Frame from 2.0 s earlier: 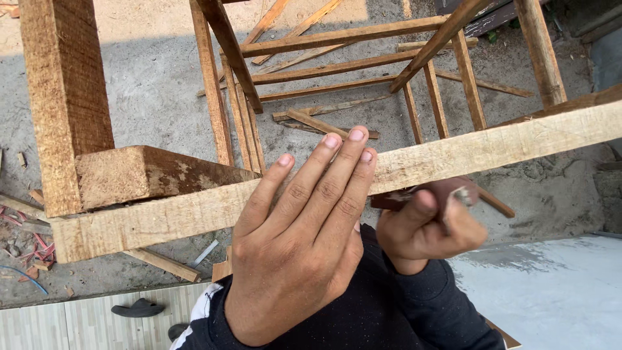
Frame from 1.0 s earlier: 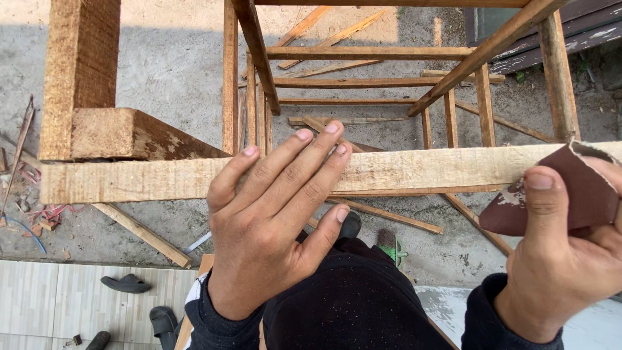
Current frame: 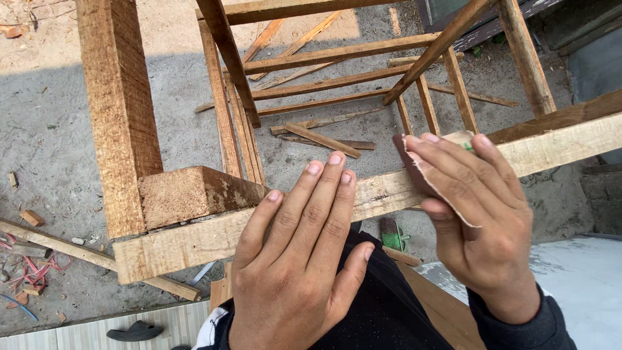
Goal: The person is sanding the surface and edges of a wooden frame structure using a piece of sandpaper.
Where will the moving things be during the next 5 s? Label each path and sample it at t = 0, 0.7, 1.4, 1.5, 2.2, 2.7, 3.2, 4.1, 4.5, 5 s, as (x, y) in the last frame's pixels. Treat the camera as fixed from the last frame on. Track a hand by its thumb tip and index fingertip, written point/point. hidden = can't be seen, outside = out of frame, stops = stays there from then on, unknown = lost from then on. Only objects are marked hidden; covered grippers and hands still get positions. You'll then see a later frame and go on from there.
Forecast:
piece of sandpaper: (432, 175) (475, 171) (415, 186) (422, 197) (414, 188) (460, 163) (479, 176) (447, 181) (440, 184) (512, 168)
left hand: (372, 243)/(350, 180) (359, 230)/(349, 185) (387, 240)/(393, 187) (382, 232)/(394, 191) (361, 230)/(334, 170) (390, 244)/(358, 171) (401, 238)/(390, 177) (412, 235)/(392, 177) (412, 239)/(392, 182) (419, 246)/(395, 176)
right hand: (412, 192)/(411, 161) (453, 193)/(449, 158) (409, 219)/(405, 163) (401, 228)/(407, 166) (392, 238)/(382, 191) (444, 189)/(434, 150) (434, 209)/(434, 165) (429, 225)/(423, 186) (419, 212)/(416, 183) (471, 194)/(467, 163)

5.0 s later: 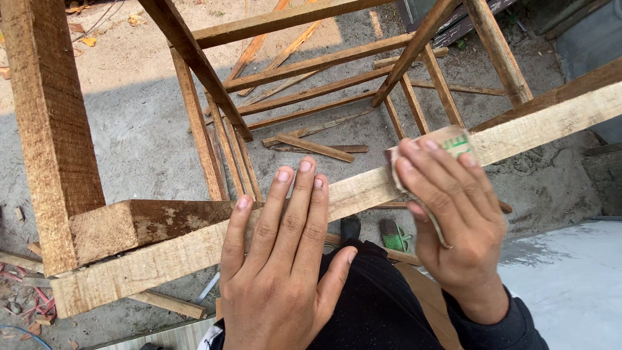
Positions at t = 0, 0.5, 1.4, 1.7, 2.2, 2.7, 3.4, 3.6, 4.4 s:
piece of sandpaper: (432, 167) (514, 133) (402, 169) (343, 192) (364, 181) (395, 198) (414, 204) (423, 204) (367, 210)
left hand: (357, 252)/(322, 186) (365, 260)/(346, 195) (359, 288)/(321, 213) (310, 259)/(275, 195) (299, 261)/(282, 208) (286, 265)/(278, 212) (286, 264)/(289, 213) (284, 263)/(290, 213) (287, 257)/(292, 205)
right hand: (398, 197)/(391, 166) (493, 147)/(484, 124) (376, 203)/(373, 162) (310, 240)/(309, 197) (343, 216)/(344, 175) (362, 227)/(375, 198) (411, 221)/(431, 182) (409, 221)/(432, 186) (353, 219)/(375, 191)

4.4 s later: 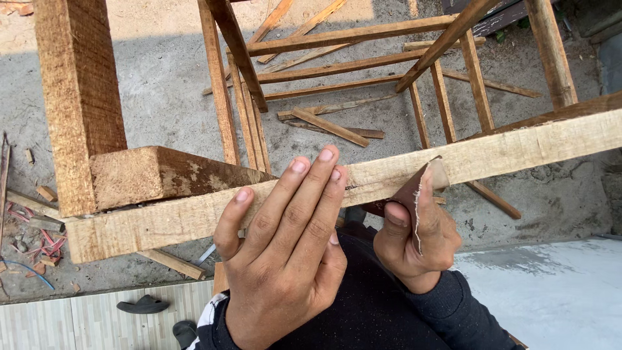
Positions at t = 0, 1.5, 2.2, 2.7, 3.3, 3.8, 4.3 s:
piece of sandpaper: (413, 194) (487, 179) (546, 172) (538, 178) (383, 203) (478, 196) (502, 189)
left hand: (324, 230)/(342, 174) (354, 237)/(363, 182) (378, 215)/(398, 168) (414, 204)/(436, 162) (356, 227)/(348, 182) (347, 223)/(363, 184) (395, 250)/(403, 190)
right hand: (393, 202)/(428, 175) (465, 185)/(510, 169) (515, 173)/(560, 157) (528, 182)/(564, 162) (389, 217)/(390, 205) (468, 196)/(498, 175) (483, 193)/(508, 169)

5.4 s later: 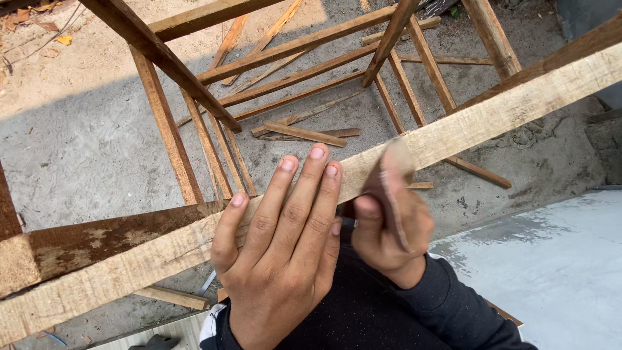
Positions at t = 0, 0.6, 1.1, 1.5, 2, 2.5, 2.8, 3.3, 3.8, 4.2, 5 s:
piece of sandpaper: (387, 187) (416, 172) (447, 174) (419, 177) (451, 155) (391, 155) (400, 155) (343, 185) (394, 163) (398, 164) (355, 160)
left hand: (333, 214)/(331, 168) (319, 217)/(331, 168) (323, 224)/(342, 168) (320, 222)/(339, 171) (316, 221)/(336, 171) (326, 239)/(323, 185) (302, 225)/(279, 176) (293, 219)/(286, 177) (290, 219)/(286, 180) (288, 218)/(284, 179) (286, 218)/(281, 180)
right hand: (364, 197)/(391, 162) (395, 174)/(424, 144) (406, 185)/(421, 174) (416, 184)/(419, 168) (417, 184)/(427, 160) (353, 188)/(345, 133) (370, 172)/(363, 122) (317, 220)/(313, 163) (359, 189)/(346, 146) (380, 191)/(340, 156) (322, 227)/(313, 151)

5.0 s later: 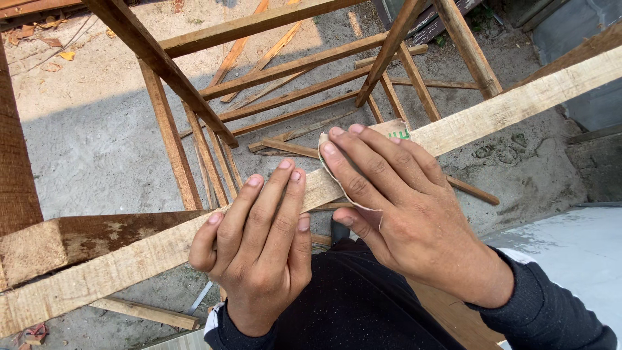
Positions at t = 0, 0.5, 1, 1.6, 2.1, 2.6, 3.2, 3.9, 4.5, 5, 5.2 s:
piece of sandpaper: (364, 160) (388, 167) (362, 178) (410, 157) (315, 197) (303, 194) (203, 239) (228, 218) (225, 224) (216, 226) (226, 222)
left hand: (301, 211)/(297, 177) (318, 223)/(304, 175) (317, 215)/(312, 176) (323, 219)/(316, 187) (249, 241)/(231, 196) (183, 284)/(154, 223) (169, 287)/(131, 225) (134, 263)/(132, 220) (145, 254)/(148, 210) (148, 257)/(158, 208) (156, 254)/(165, 207)
right hand: (333, 220)/(328, 151) (352, 199)/(344, 148) (345, 213)/(338, 164) (375, 188)/(376, 139) (292, 239)/(282, 196) (283, 209)/(273, 176) (187, 257)/(195, 216) (218, 232)/(202, 203) (212, 239)/(218, 199) (184, 270)/(192, 220) (202, 264)/(196, 222)

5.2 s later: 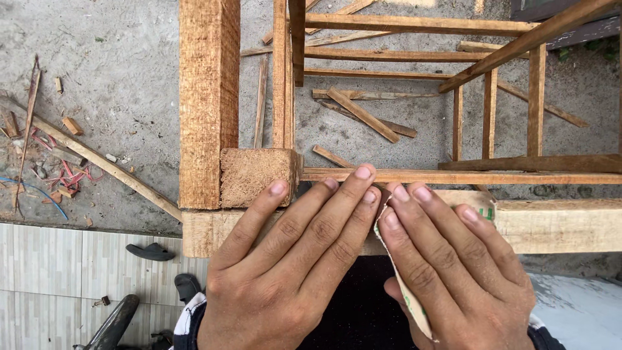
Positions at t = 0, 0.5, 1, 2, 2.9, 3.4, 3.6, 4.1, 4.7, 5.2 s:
piece of sandpaper: (432, 233) (432, 245) (386, 249) (365, 275) (420, 243) (334, 266) (477, 252) (363, 261) (367, 256) (456, 266)
left hand: (358, 245)/(372, 192) (333, 297)/(357, 241) (247, 274)/(292, 234) (256, 307)/(297, 270) (222, 299)/(265, 260) (241, 307)/(274, 268) (245, 311)/(278, 269) (253, 313)/(301, 264) (251, 317)/(304, 247) (253, 305)/(308, 253)
right hand: (385, 266)/(384, 216) (380, 281)/(387, 226) (369, 267)/(382, 225) (321, 296)/(338, 256) (363, 256)/(387, 231) (321, 273)/(336, 242) (415, 256)/(441, 238) (322, 274)/(335, 246) (322, 283)/(344, 245) (407, 273)/(434, 252)

